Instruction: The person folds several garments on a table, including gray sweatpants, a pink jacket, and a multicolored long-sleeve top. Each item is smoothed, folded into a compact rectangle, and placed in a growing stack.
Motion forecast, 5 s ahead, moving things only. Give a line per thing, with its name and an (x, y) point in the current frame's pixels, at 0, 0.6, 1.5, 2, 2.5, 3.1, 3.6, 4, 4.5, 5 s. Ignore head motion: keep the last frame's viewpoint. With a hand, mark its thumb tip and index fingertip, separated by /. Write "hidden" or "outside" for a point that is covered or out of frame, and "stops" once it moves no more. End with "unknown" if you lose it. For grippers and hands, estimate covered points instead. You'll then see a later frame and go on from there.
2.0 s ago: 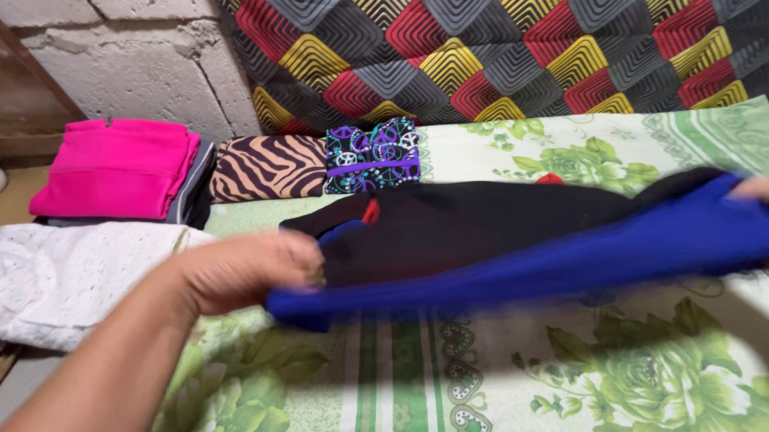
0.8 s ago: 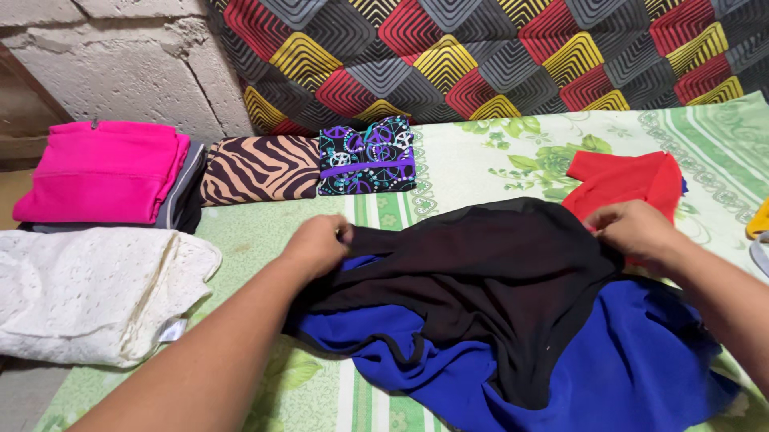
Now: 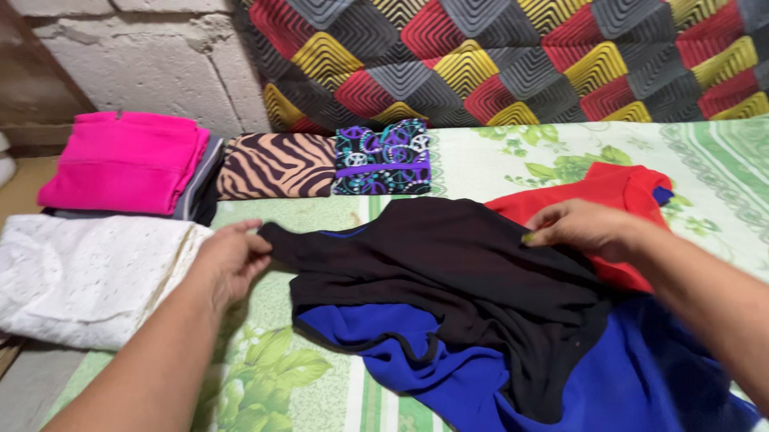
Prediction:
blue, black and red sleeveless top: (505, 294) (509, 308) (498, 295) (509, 309) (516, 302) (519, 293) (506, 283) (509, 288) (474, 261) (466, 252)
left hand: (260, 245)/(254, 219) (327, 226)/(333, 205) (611, 354)/(600, 330) (527, 264)/(525, 268) (350, 208)/(352, 200) (364, 232)/(358, 237) (327, 172)/(330, 162) (465, 244)/(450, 212) (360, 206)/(360, 213) (473, 284)/(465, 255)
right hand: (539, 236)/(532, 234) (584, 311)/(581, 310) (609, 338)/(605, 333) (609, 334)/(608, 331) (608, 213)/(615, 206) (722, 288)/(711, 293) (684, 169)/(666, 166) (609, 235)/(605, 232) (641, 214)/(633, 218) (524, 354)/(517, 356)

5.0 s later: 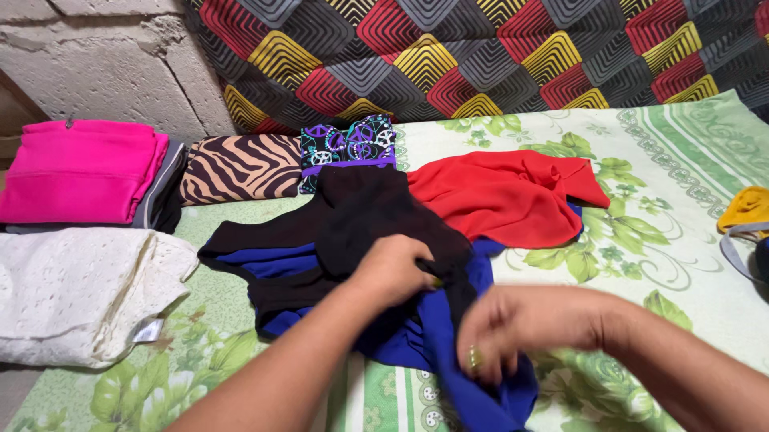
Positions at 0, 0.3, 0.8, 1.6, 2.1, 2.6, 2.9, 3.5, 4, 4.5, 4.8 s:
blue, black and red sleeveless top: (427, 246) (412, 261) (402, 260) (410, 296) (424, 251) (440, 231) (437, 240) (432, 220) (410, 228) (394, 246) (400, 206)
left hand: (436, 277)/(427, 249) (292, 232)/(303, 219) (252, 197)/(236, 172) (454, 261)/(458, 258) (253, 263)/(254, 237) (275, 256)/(271, 240) (346, 291)/(344, 269) (284, 88)/(317, 90) (115, 34)/(144, 25) (15, 114)/(48, 120) (133, 111)/(133, 109)
right hand: (484, 343)/(479, 345) (518, 235)/(516, 220) (562, 111)/(560, 112) (499, 184)/(489, 168) (479, 234)/(475, 225) (478, 273)/(472, 239) (528, 310)/(528, 311) (539, 217)/(543, 202) (468, 306)/(430, 257) (466, 338)/(457, 289) (532, 229)/(527, 220)

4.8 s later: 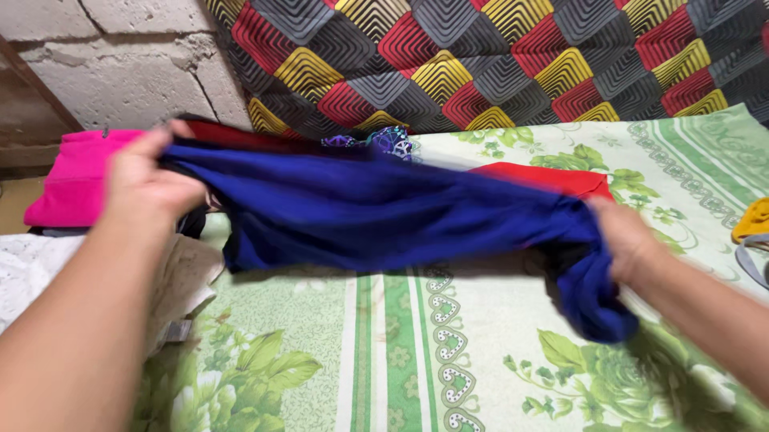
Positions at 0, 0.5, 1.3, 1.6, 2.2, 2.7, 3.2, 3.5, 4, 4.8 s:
blue, black and red sleeveless top: (415, 216) (485, 106) (478, 277) (472, 285) (469, 287) (462, 303) (452, 295) (457, 289) (466, 282) (456, 291)
left hand: (165, 124)/(165, 123) (180, 25)/(180, 24) (214, 362)/(206, 351) (197, 363)/(195, 344) (291, 215)/(295, 208) (233, 235)/(238, 228) (226, 207)/(235, 205) (223, 172)/(220, 168) (313, 303)/(288, 306) (207, 364)/(216, 336)
right hand: (544, 240)/(540, 231) (722, 148)/(721, 122) (700, 317)/(689, 303) (681, 241)/(685, 220) (581, 181)/(576, 173) (655, 223)/(659, 219) (517, 214)/(519, 213) (501, 128)/(500, 111) (601, 249)/(599, 241) (550, 387)/(541, 350)

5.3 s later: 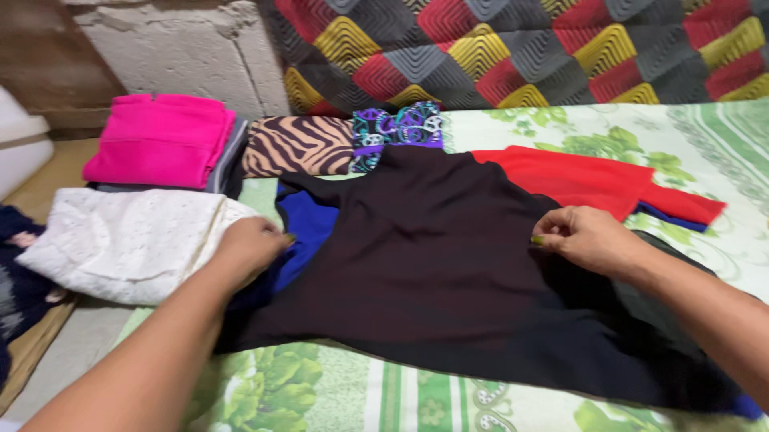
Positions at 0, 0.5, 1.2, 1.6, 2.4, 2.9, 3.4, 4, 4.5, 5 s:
blue, black and red sleeveless top: (463, 270) (455, 271) (446, 247) (456, 243) (480, 256) (457, 211) (406, 179) (479, 284) (488, 260) (473, 257)
left hand: (285, 246)/(270, 241) (268, 203)/(273, 176) (265, 196)/(264, 181) (232, 299)/(231, 284) (299, 270)/(316, 255) (257, 200)/(256, 182) (252, 112)/(262, 98) (221, 191)/(239, 192) (324, 201)/(301, 179) (314, 189)/(303, 181)
right hand: (544, 239)/(546, 239) (613, 195)/(626, 171) (550, 197)/(542, 186) (523, 304)/(512, 283) (480, 379)/(480, 306) (604, 243)/(601, 218) (506, 204)/(494, 189) (663, 146)/(648, 137) (629, 203)/(621, 205) (554, 162)/(567, 168)

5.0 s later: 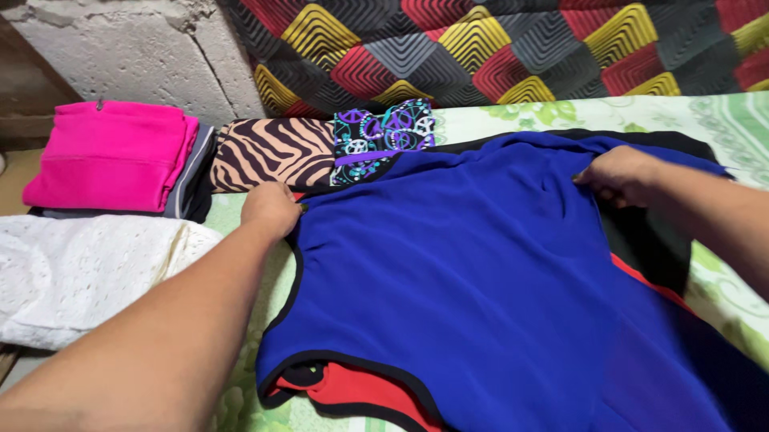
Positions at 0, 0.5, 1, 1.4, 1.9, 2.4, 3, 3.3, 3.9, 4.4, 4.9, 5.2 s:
blue, black and red sleeveless top: (481, 282) (481, 263) (487, 265) (468, 271) (466, 267) (469, 269) (469, 262) (467, 264) (478, 263) (480, 273) (486, 275) (490, 292)
left hand: (300, 207)/(288, 197) (297, 243)/(269, 224) (257, 328)/(256, 317) (217, 340)/(208, 300) (383, 361)/(368, 307) (382, 357)/(368, 303) (385, 368)/(356, 354) (392, 370)/(379, 375) (388, 386)/(383, 382) (394, 401)/(388, 382) outside (319, 297)/(305, 285)
right hand: (573, 170)/(589, 177) (649, 221)/(641, 210) outside/(757, 324) (755, 351)/(742, 338) outside outside outside outside outside outside outside (741, 304)/(746, 281)

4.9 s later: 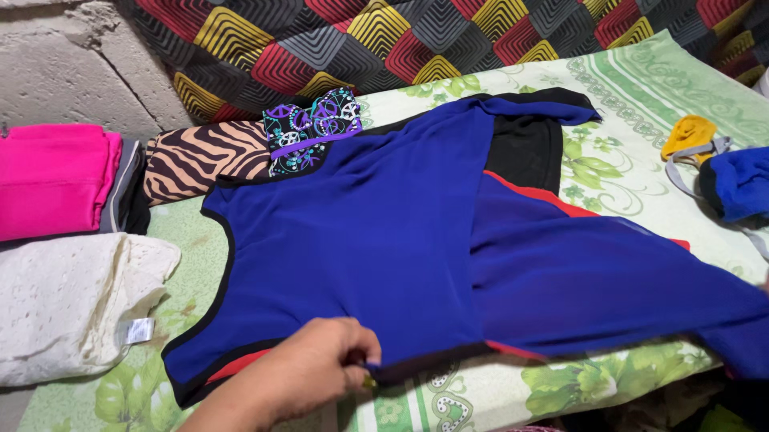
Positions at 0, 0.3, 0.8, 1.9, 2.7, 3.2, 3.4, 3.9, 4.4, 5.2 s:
blue, black and red sleeveless top: (433, 240) (439, 254) (439, 252) (409, 244) (409, 235) (419, 242) (422, 243) (418, 240) (416, 214) (421, 205)
left hand: (364, 380)/(366, 369) (275, 270)/(261, 263) (233, 262)/(216, 266) (225, 182)/(211, 160) (282, 209)/(255, 183) (272, 268)/(245, 243) (267, 295)/(251, 259) (272, 351)/(291, 317) (233, 306)/(241, 295) (175, 247)/(175, 254)
right hand: (673, 235)/(676, 225) (628, 220)/(631, 203) (580, 184)/(581, 181) (488, 128)/(508, 139) (487, 174)/(489, 176) (492, 250)/(490, 253) (622, 278)/(614, 260) (708, 324)/(681, 298) (662, 238)/(661, 235) (623, 187)/(627, 194)

